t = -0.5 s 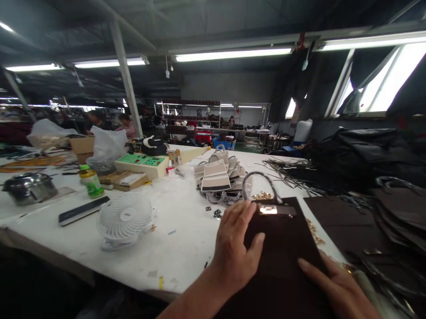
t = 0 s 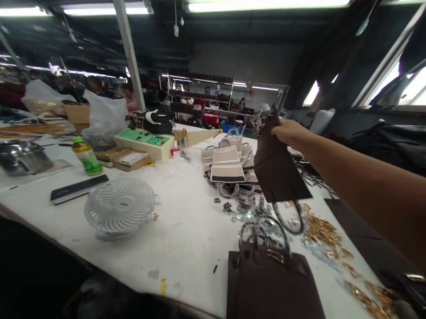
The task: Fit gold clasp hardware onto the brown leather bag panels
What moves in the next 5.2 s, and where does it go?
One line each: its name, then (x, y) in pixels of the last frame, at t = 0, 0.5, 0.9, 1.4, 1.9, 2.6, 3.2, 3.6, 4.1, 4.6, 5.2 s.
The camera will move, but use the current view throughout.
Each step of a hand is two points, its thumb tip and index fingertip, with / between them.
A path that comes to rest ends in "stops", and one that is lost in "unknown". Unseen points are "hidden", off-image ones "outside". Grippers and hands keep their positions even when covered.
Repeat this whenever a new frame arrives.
brown leather bag panel with handle and beige backing: (276, 166) (227, 159) stops
brown leather bag panel with handle and beige backing: (273, 288) (273, 288) (273, 288) outside outside outside outside outside outside outside outside
small gold clasp fitting: hidden hidden hidden (381, 302) (283, 271) (280, 275) (266, 272) (261, 270) hidden hidden (264, 268)
right hand: (269, 127)/(269, 134) (273, 194)/(272, 191) (374, 293)/(367, 286) (382, 314)/outside (291, 280)/(286, 277) (286, 284)/(281, 277) (270, 284)/(266, 273) (265, 281)/(261, 272) (264, 277)/(261, 275) (262, 271)/(265, 269) (363, 290)/(356, 283)

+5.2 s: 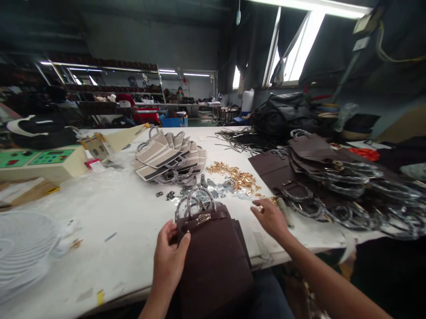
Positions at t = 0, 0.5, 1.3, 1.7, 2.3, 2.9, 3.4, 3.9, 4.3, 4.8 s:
small gold clasp fitting: hidden (259, 209) (236, 213) (220, 215) hidden hidden hidden hidden hidden hidden
left hand: (187, 232)/(174, 221) (211, 224)/(212, 216) (229, 206)/(232, 203) (217, 218)/(220, 219) (216, 217)/(217, 220) (214, 220)/(212, 211) (214, 221)/(211, 213) (215, 223)/(212, 214) (214, 219)/(214, 215) (215, 219)/(215, 217)
right hand: (251, 209)/(251, 207) (257, 212)/(259, 212) (218, 226)/(218, 227) (220, 217)/(220, 218) (220, 218)/(215, 212) (226, 212)/(224, 207) (226, 217)/(223, 215) (228, 219)/(225, 217) stops

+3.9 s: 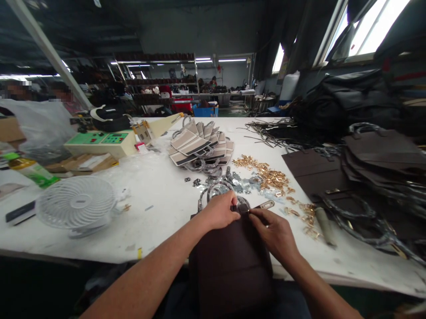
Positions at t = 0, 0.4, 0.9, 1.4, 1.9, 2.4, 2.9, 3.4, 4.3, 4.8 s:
brown leather bag panel with handle and beige backing: (233, 259) (233, 259) (233, 260) (234, 260) (234, 260) (234, 261) (234, 259) (234, 259) (231, 253) (231, 239)
left hand: (237, 216)/(235, 206) (237, 212)/(237, 209) (238, 213)/(238, 210) (236, 214)/(233, 211) (237, 216)/(233, 212) (237, 214)/(235, 213) (239, 214)/(232, 207) (241, 214)/(230, 207) (235, 211)/(237, 212) (212, 238)/(211, 221)
right hand: (252, 216)/(249, 212) (250, 218)/(246, 214) (251, 217)/(247, 212) (249, 218)/(245, 211) (249, 222)/(247, 214) (247, 219)/(243, 212) (249, 220)/(249, 212) (250, 221)/(247, 218) (249, 222)/(241, 214) (257, 184)/(255, 185)

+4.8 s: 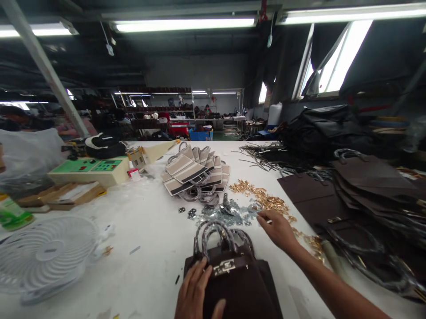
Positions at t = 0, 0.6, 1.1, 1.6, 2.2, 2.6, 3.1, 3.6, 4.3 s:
brown leather bag panel with handle and beige backing: (236, 292) (232, 270) (232, 313) stops
small gold lock piece: hidden (241, 188) (221, 286) (216, 295) (223, 293) (220, 277) (225, 277) (223, 273) (225, 281)
left hand: (213, 293)/(212, 270) (218, 267)/(215, 252) (210, 291)/(219, 269) (218, 296)/(222, 281) (223, 282)/(224, 280) (219, 280)/(219, 271) (224, 280)/(222, 273) (220, 279)/(216, 273) (224, 287)/(221, 283)
right hand: (259, 217)/(257, 216) (242, 190)/(243, 192) (221, 277)/(224, 289) (222, 288)/(221, 282) (227, 284)/(227, 287) (225, 279)/(224, 283) (230, 281)/(229, 290) (229, 273)/(226, 278) (228, 274)/(228, 287)

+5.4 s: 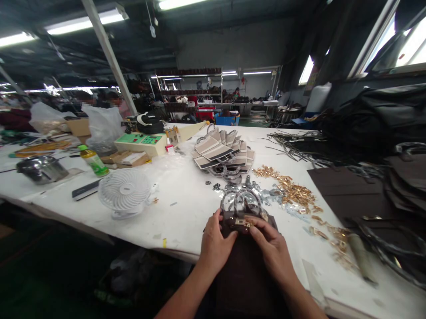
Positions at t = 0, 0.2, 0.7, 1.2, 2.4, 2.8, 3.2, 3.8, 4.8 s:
brown leather bag panel with handle and beige backing: (246, 264) (248, 267) (259, 267) (253, 261) (253, 258) (254, 257) (255, 258) (255, 260) (256, 263)
small gold clasp fitting: hidden hidden (240, 225) (235, 218) (234, 219) (234, 218) (235, 218) stops
small gold clasp fitting: hidden hidden (262, 226) (261, 221) (254, 221) (254, 220) (254, 219) (254, 219) (251, 222)
left hand: (233, 231)/(222, 210) (239, 225)/(227, 212) (241, 216)/(244, 218) (232, 211)/(249, 218) (231, 211)/(246, 217) stops
right hand: (252, 229)/(246, 222) (253, 227)/(246, 221) (268, 228)/(261, 222) (265, 223)/(257, 217) (258, 222)/(248, 219) (258, 222)/(250, 220) (258, 221)/(251, 220) (257, 223)/(251, 220) (254, 225)/(252, 226)

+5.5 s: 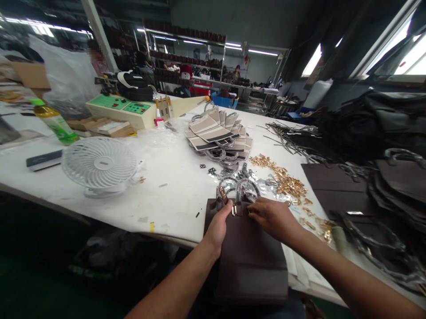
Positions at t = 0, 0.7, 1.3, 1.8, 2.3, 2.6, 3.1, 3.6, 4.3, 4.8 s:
brown leather bag panel with handle and beige backing: (251, 253) (250, 251) (250, 255) (250, 253) (250, 254) (251, 252) (248, 255) (248, 263) (312, 226) (248, 166)
left hand: (233, 202)/(248, 206) (233, 203)/(247, 205) (235, 203)/(248, 205) (234, 202)/(246, 205) (234, 203)/(245, 204) (234, 203)/(246, 204) (233, 202)/(242, 202) (234, 203)/(243, 203) (304, 225)/(286, 176) unknown
right hand: (253, 214)/(250, 215) (252, 215)/(251, 218) (255, 216)/(250, 218) (254, 215)/(251, 219) (256, 215)/(248, 218) (256, 217)/(254, 223) (256, 230)/(245, 215) (247, 248)/(246, 221) (315, 216)/(297, 175) (260, 121)/(258, 114)

